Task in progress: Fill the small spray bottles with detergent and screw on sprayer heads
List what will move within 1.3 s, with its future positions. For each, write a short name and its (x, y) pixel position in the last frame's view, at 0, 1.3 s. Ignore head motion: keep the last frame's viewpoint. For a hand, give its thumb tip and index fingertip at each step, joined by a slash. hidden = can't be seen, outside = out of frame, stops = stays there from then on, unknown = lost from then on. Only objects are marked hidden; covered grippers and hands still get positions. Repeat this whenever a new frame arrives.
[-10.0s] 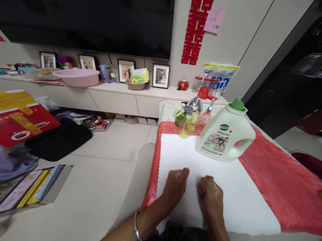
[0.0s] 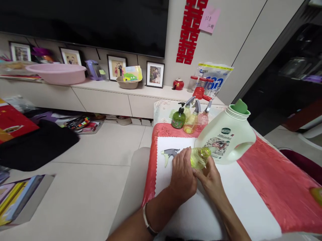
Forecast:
left hand: (193, 171)/(190, 150) (197, 164)/(189, 146)
right hand: (193, 167)/(199, 152) (237, 144)/(239, 140)

